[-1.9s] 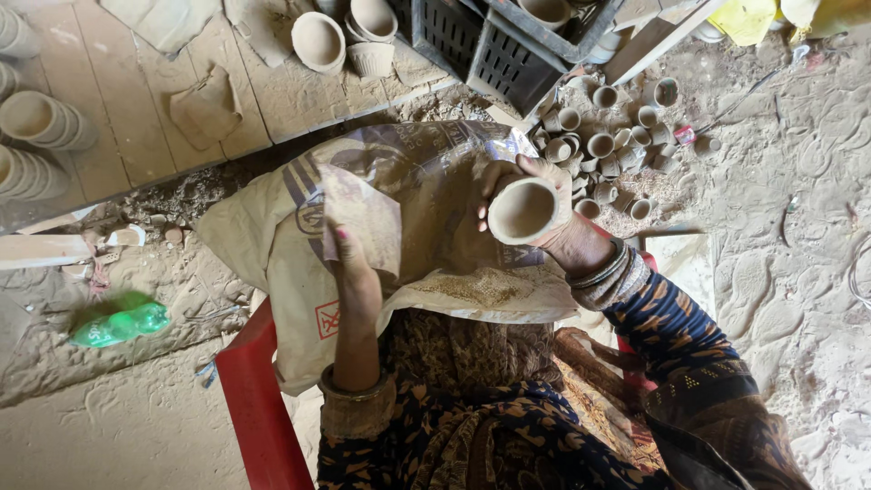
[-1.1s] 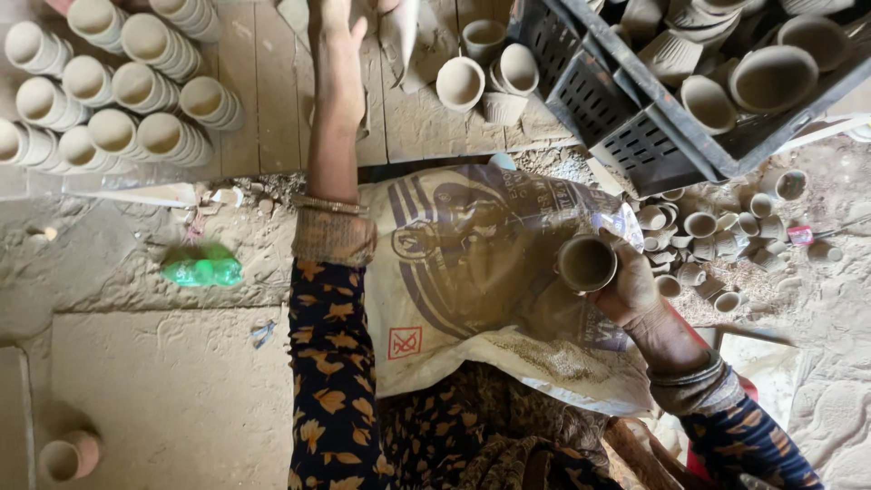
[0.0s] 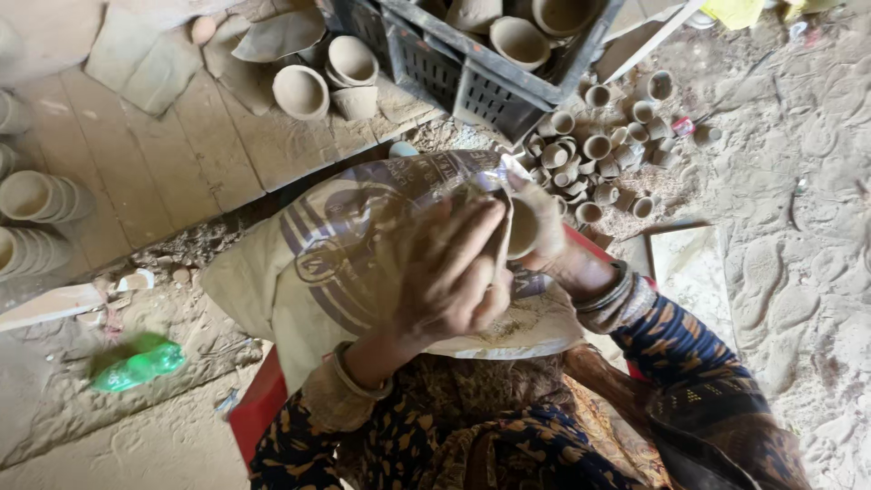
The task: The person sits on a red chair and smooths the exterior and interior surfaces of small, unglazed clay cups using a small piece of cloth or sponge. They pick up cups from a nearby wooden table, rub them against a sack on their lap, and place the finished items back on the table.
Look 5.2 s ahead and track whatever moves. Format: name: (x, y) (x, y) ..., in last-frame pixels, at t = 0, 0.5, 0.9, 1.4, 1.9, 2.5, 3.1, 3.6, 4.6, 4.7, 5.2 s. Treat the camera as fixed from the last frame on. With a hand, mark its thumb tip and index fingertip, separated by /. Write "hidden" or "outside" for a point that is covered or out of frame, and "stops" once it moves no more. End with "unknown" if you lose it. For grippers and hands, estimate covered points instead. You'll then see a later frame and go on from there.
worn tan sanding pad: (483, 218) (514, 230) (514, 283) (495, 292) (471, 274) (410, 312) (434, 343) (460, 279) (446, 335) (438, 308) hidden
left hand: (504, 259)/(489, 234) (498, 284)/(522, 249) (537, 315)/(497, 239) (502, 296)/(444, 229) (444, 268)/(437, 215) (529, 356)/(541, 315) (522, 319)/(524, 290) (445, 233)/(449, 202) (531, 332)/(527, 304) (517, 327)/(520, 296) (459, 285)/(460, 249)
right hand: (521, 174)/(479, 205) (480, 214)/(458, 206) (483, 235)/(460, 207) (471, 237)/(455, 247) (455, 255)/(444, 256) (496, 268)/(475, 290) (479, 297)/(464, 293) (460, 268)/(456, 240) (479, 307)/(470, 291) (469, 307)/(463, 289) (458, 291)/(452, 274)

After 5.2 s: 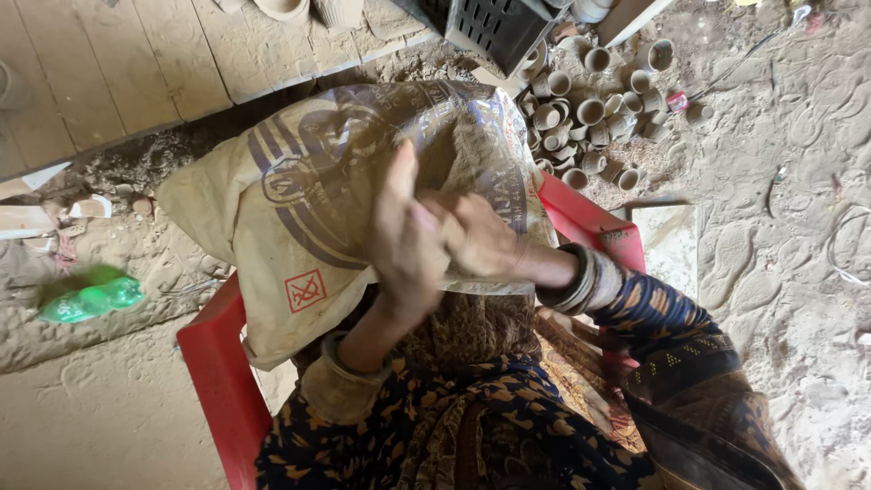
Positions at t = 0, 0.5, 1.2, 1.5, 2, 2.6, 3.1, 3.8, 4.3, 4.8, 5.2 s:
small clay cup: hidden (429, 266) (484, 167) (482, 164) (468, 171) (471, 159) (474, 175) (454, 171) (473, 158) (461, 182) (470, 161)
worn tan sanding pad: hidden hidden (364, 176) (359, 136) (457, 197) (470, 195) (472, 206) (429, 199) (455, 182) (455, 227) (465, 189)
left hand: (427, 213)/(433, 176) (418, 176)/(445, 146) (363, 181)/(352, 149) (458, 164)/(451, 143) (469, 206)/(470, 177) (468, 180)/(465, 171) (479, 222)/(481, 198) (472, 195)/(474, 177) (470, 187)/(473, 173) (483, 200)/(476, 193) (476, 200)/(483, 193)
right hand: (432, 236)/(429, 222) (438, 254)/(420, 230) (500, 120)/(443, 164) (498, 114)/(447, 134) (475, 148)/(456, 140) (458, 158)/(452, 140) (472, 161)/(461, 144) (460, 150)/(444, 149) (493, 142)/(465, 125) (455, 156)/(442, 151) (476, 145)/(460, 131)

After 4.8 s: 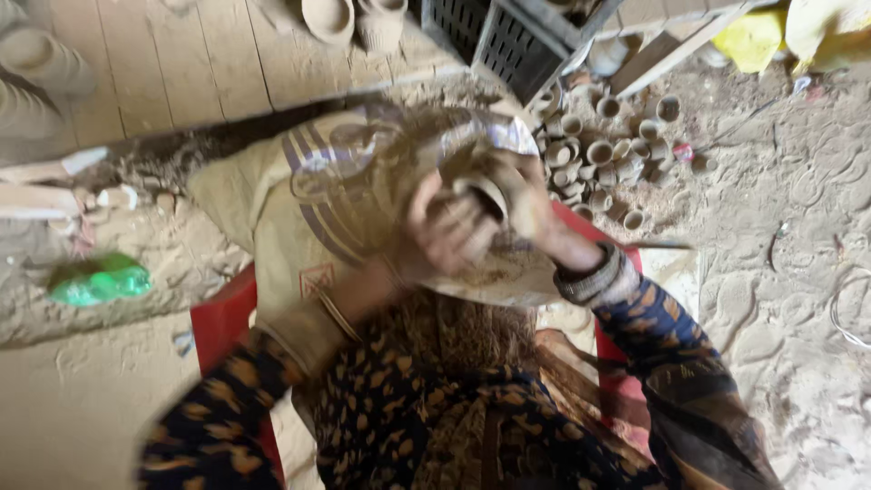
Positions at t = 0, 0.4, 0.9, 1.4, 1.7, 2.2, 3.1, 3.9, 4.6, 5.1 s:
small clay cup: (483, 195) (495, 171) (491, 172) (495, 193) (482, 182) (488, 197) (508, 103) (490, 142) hidden hidden
worn tan sanding pad: (476, 231) (486, 201) (494, 210) (480, 220) (484, 212) (441, 156) (336, 139) (211, 215) (292, 313) (285, 341)
white sack with purple print: (381, 201) (381, 201) (381, 201) (381, 201) (381, 201) (381, 201) (381, 201) (381, 201) (381, 201) (392, 219)
left hand: (504, 208)/(499, 201) (496, 212)/(502, 206) (508, 218)/(504, 184) (499, 230)/(502, 220) (494, 212)/(492, 190) (463, 198)/(477, 189) (350, 146)/(355, 121) (229, 226)/(224, 209) (291, 317)/(291, 295) (288, 338)/(293, 329)
right hand: (479, 170)/(467, 165) (503, 156)/(489, 144) (497, 164)/(482, 147) (499, 176)/(492, 155) (509, 154)/(475, 155) (494, 161)/(469, 163) (488, 140)/(495, 120) (521, 123)/(483, 116) (537, 340)/(518, 329) (532, 325)/(524, 284)

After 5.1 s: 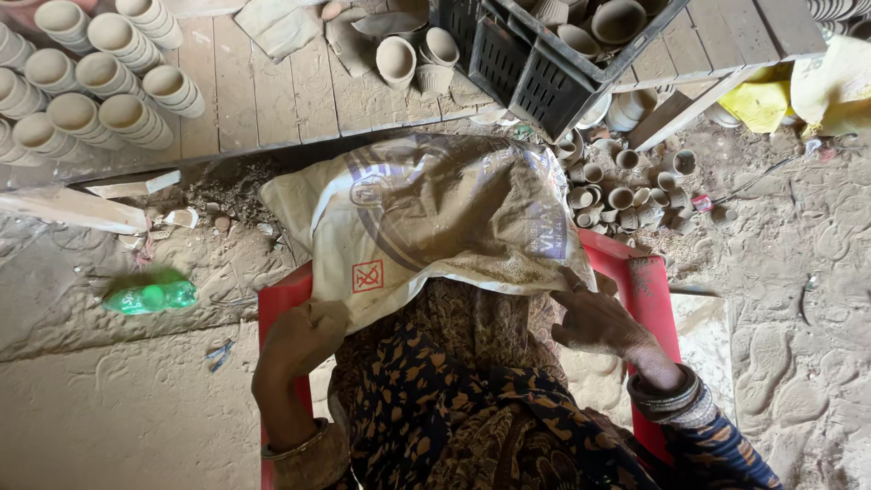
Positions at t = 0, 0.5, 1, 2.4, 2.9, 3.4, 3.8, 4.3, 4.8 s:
worn tan sanding pad: (328, 318) (326, 305) (343, 348) (260, 99) hidden hidden hidden hidden hidden
white sack with purple print: (435, 218) (432, 214) (435, 211) (453, 113) (423, 104) (410, 132) (414, 174) (430, 237) (433, 229)
left hand: (333, 314)/(335, 311) (326, 311)/(330, 311) (340, 361)/(357, 341) (331, 98)/(328, 84) (310, 123)/(303, 119) (305, 141)/(298, 124) (284, 246)/(288, 227) (335, 363)/(342, 367) (360, 324)/(354, 323)
right hand: (556, 328)/(549, 292) (559, 313)/(561, 289) (566, 314)/(566, 293) (622, 124)/(624, 135) (586, 135)/(593, 131) (571, 143)/(567, 127) (608, 221)/(606, 200) (590, 347)/(602, 345) (583, 338)/(569, 323)

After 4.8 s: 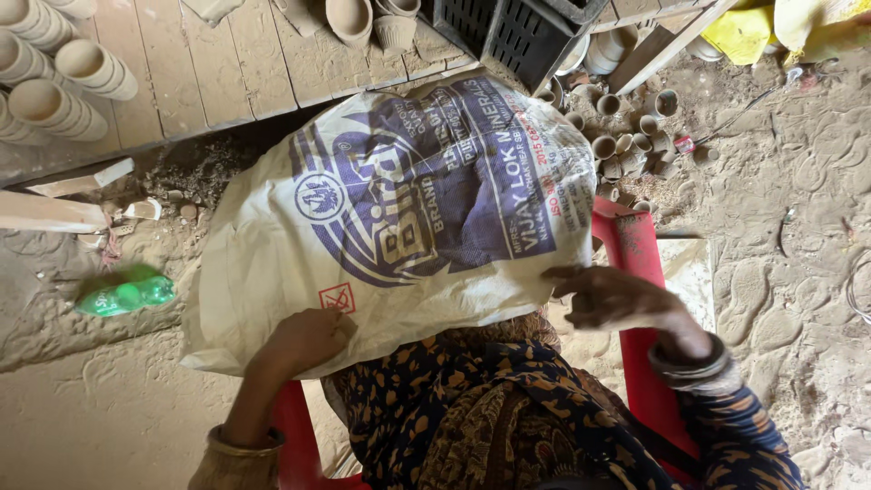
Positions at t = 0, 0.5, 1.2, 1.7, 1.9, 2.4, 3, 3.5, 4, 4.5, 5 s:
small clay cup: hidden hidden (552, 227) (519, 248) (523, 252) (517, 252) (557, 236) (528, 255) (552, 241) (567, 179) (558, 183)
worn tan sanding pad: hidden hidden (272, 258) (327, 296) (334, 304) (330, 322) (323, 296) (394, 294) (417, 270) (390, 218) (438, 190)
left hand: (343, 327)/(337, 326) (321, 335)/(314, 335) (257, 216)/(265, 222) (327, 261)/(338, 266) (318, 267)/(312, 258) (316, 291)/(341, 295) (293, 275)/(308, 264) (382, 275)/(401, 263) (400, 242)/(429, 241) (372, 212)/(380, 187) (428, 204)/(429, 178)
right hand: (570, 313)/(555, 300) (550, 307)/(565, 301) (548, 201)/(553, 188) (512, 220)/(507, 223) (514, 219)/(507, 218) (511, 223)/(506, 225) (565, 209)/(560, 199) (530, 228)/(524, 223) (548, 226)/(546, 210) (588, 135)/(544, 168) (575, 141)/(527, 167)

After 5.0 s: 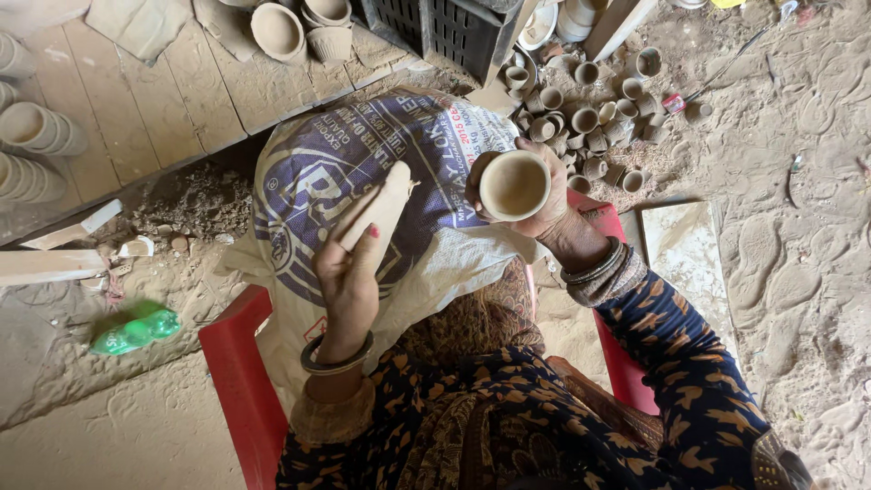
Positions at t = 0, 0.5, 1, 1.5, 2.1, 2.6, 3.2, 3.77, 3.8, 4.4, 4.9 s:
small clay cup: (516, 186) (514, 192) hidden hidden (507, 183) (458, 170) (449, 186) (463, 179) (463, 177) (480, 165) (470, 183)
worn tan sanding pad: (381, 215) (450, 192) (454, 189) (442, 208) (391, 185) (425, 204) (399, 173) (393, 179) (390, 180) (416, 190) (405, 198)
left hand: (372, 232)/(371, 203) (489, 236)/(491, 206) (490, 190)/(494, 140) (523, 189)/(524, 148) (341, 160)/(363, 117) (384, 181)/(409, 135) (393, 187)/(407, 142) (453, 179)/(437, 139) (452, 180)/(435, 139) (470, 192)/(451, 157) (462, 191)/(445, 163)
right hand: (529, 137)/(480, 173) (517, 151)/(480, 174) (477, 205)/(485, 178) (478, 192)/(470, 197) (523, 179)/(498, 146) (494, 154)/(472, 148) (462, 211)/(452, 193) (468, 202)/(459, 193) (468, 201)/(460, 194) (482, 190)/(472, 190) (472, 204)/(465, 190)

